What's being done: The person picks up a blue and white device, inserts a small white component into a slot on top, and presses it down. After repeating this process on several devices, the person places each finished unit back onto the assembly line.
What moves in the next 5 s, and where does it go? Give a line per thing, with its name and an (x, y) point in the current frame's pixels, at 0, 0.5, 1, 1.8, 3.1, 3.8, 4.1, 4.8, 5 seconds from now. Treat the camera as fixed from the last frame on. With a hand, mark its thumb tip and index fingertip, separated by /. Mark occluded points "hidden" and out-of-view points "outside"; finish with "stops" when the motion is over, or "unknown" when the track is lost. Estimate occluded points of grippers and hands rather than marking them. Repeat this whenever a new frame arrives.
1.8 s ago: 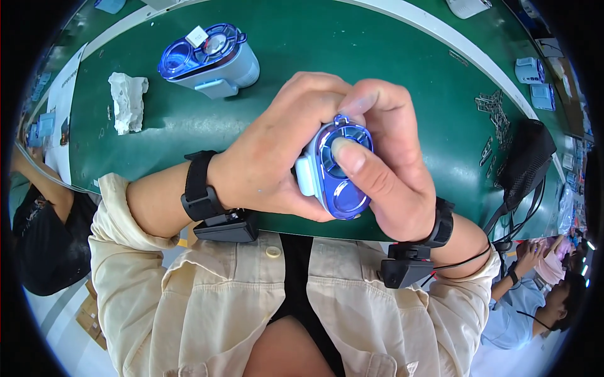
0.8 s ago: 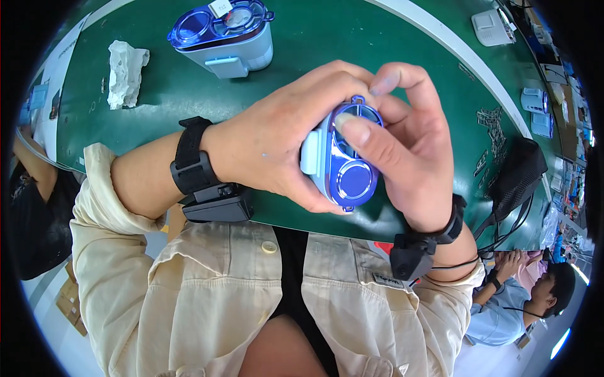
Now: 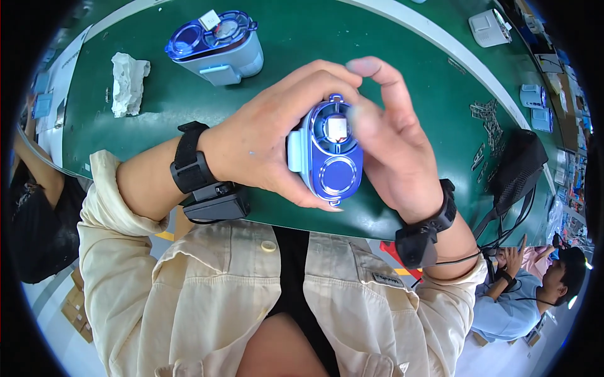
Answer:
light blue device with dark blue top: (329, 151) (329, 164) (338, 163) (530, 96) stops
white device with silver top: (489, 28) (489, 28) (489, 28) (489, 28) (333, 151) (329, 146) stops
left hand: (323, 203)/(359, 111) (334, 189)/(368, 117) (323, 193)/(358, 110) (319, 186)/(336, 73) (331, 188)/(358, 83) (328, 190)/(350, 85) (328, 190)/(352, 85) stops
right hand: (357, 122)/(342, 70) (342, 148)/(326, 90) (324, 144)/(313, 114) (520, 47)/(525, 55) (375, 141)/(376, 125) (376, 142)/(380, 113) (385, 144)/(386, 116) (363, 144)/(371, 116) (369, 159)/(373, 126)

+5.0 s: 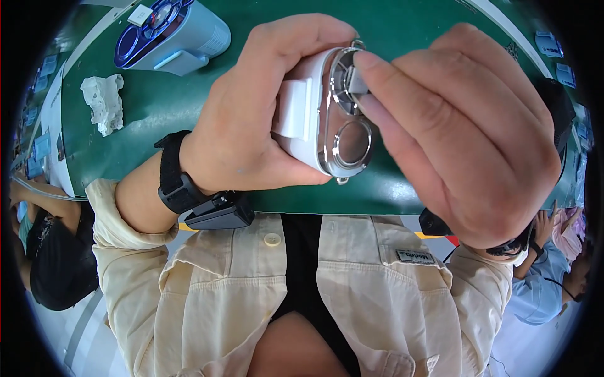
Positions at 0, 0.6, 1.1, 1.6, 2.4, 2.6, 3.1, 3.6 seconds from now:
white device with silver top: (325, 113) (317, 96) (331, 132) (325, 121) (333, 116) (340, 121) hidden hidden
left hand: (335, 160)/(333, 25) (339, 153)/(320, 5) (343, 172)/(341, 46) (334, 169)/(343, 28) (331, 166)/(344, 31) (332, 156)/(358, 32) (331, 151)/(340, 31) (331, 154)/(343, 38)
right hand: (380, 120)/(370, 69) (386, 115)/(368, 46) (359, 121)/(291, 25) (358, 95)/(302, 29) (382, 55)/(307, 24) (361, 96)/(313, 27) unknown

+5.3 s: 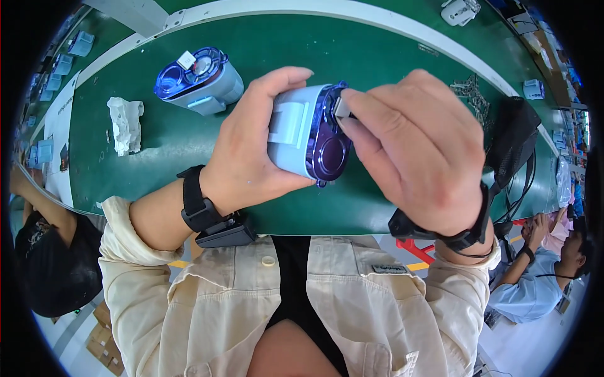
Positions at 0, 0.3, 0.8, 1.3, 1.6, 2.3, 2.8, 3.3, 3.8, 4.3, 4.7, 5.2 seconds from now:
light blue device with dark blue top: (310, 132) (305, 128) (309, 137) (309, 131) (314, 141) (309, 131) outside outside stops
light blue device with dark blue top: outside outside outside outside outside outside outside (431, 1) (322, 121) (322, 131) (326, 139) (314, 125)
left hand: (322, 164)/(304, 71) (322, 163)/(302, 73) (318, 172)/(310, 79) (324, 175)/(299, 75) (331, 170)/(311, 83) (331, 178)/(297, 71) (337, 172)/(298, 51) (331, 171)/(311, 71) (341, 184)/(312, 48) (332, 178)/(316, 74) (333, 181)/(324, 76) (327, 170)/(309, 73)
right hand: (363, 120)/(359, 98) (356, 127)/(347, 100) (356, 81)/(351, 53) (340, 105)/(289, 76) (337, 110)/(287, 82) (335, 79)/(285, 69) outside (428, 0)/outside (344, 181)/(333, 76) (350, 132)/(364, 99) (367, 125)/(368, 107) (356, 116)/(354, 85)

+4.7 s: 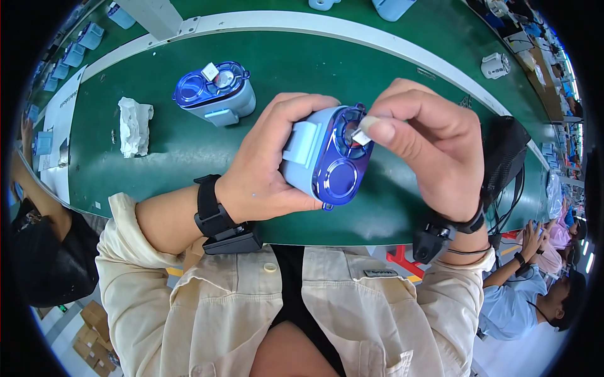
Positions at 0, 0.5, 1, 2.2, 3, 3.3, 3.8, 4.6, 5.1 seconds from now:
light blue device with dark blue top: (327, 156) (319, 142) (315, 144) (315, 130) (334, 170) (325, 143) outside outside outside
light blue device with dark blue top: (393, 8) (393, 8) (393, 8) (393, 8) (393, 8) (393, 8) (393, 8) (401, 128) (320, 170)
left hand: (334, 195)/(333, 100) (329, 184)/(319, 95) (326, 179)/(313, 93) (333, 179)/(310, 86) (341, 185)/(340, 113) (331, 176)/(311, 88) (329, 185)/(328, 97) (330, 187)/(309, 74) (332, 216)/(328, 87)
right hand: (370, 146)/(372, 130) (360, 137)/(361, 111) (354, 149)/(350, 105) (345, 143)/(337, 109) (347, 165)/(332, 88) (337, 110)/(294, 86) outside (392, 155)/(378, 46) (354, 209)/(359, 149)

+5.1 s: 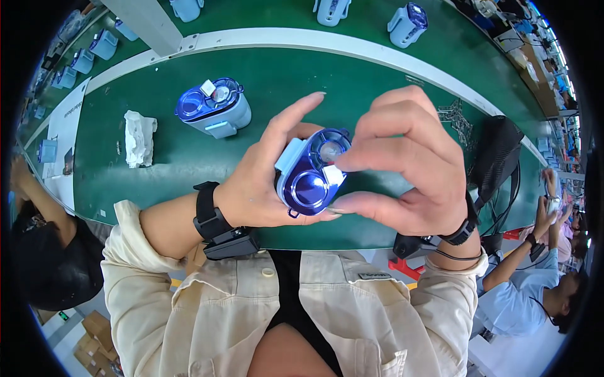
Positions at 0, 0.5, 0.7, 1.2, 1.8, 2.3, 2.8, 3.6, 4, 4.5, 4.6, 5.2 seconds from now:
light blue device with dark blue top: (312, 172) (317, 167) (319, 173) (312, 154) (318, 165) (328, 187) (314, 156) (313, 161) (311, 157) (310, 175) (311, 175) (316, 151)
left hand: (328, 217)/(319, 95) (335, 207)/(323, 95) (331, 203)/(315, 101) (328, 180)/(309, 98) (327, 193)/(317, 108) (333, 200)/(338, 124) (328, 184)/(311, 101) (330, 186)/(309, 100) (333, 180)/(311, 96) (331, 184)/(308, 109) (332, 182)/(310, 109) (332, 196)/(292, 91)
right hand: (346, 207)/(345, 148) (349, 183)/(356, 146) (354, 182)/(353, 153) (344, 149)/(341, 125) (330, 166)/(315, 126) (351, 181)/(332, 146) (331, 129)/(300, 115) (334, 132)/(297, 120) (333, 123)/(302, 110) (327, 155)/(289, 124) (323, 159)/(292, 133) (291, 192)/(315, 94)

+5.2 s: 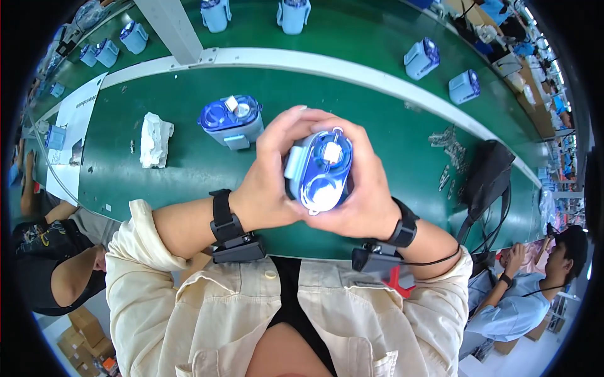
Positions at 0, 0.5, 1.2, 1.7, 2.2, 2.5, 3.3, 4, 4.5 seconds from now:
light blue device with dark blue top: (319, 171) (383, 42) (396, 51) stops
light blue device with dark blue top: (293, 15) (293, 15) (339, 118) (314, 174) (316, 168) (313, 161) (318, 172) (318, 189) (317, 184)
left hand: (330, 211)/(304, 118) (331, 199)/(315, 116) (328, 189)/(292, 101) (330, 208)/(318, 120) (329, 193)/(315, 126) (328, 173)/(316, 118) (324, 199)/(313, 135) (325, 214)/(324, 150) (326, 223)/(317, 148)
right hand: (295, 204)/(322, 122) (369, 35)/(399, 18) (365, 138)/(331, 77) (340, 185)/(339, 160) (343, 159)/(341, 146) (340, 152)/(337, 129) (327, 164)/(313, 134) (320, 188)/(295, 164) (336, 170)/(300, 144)

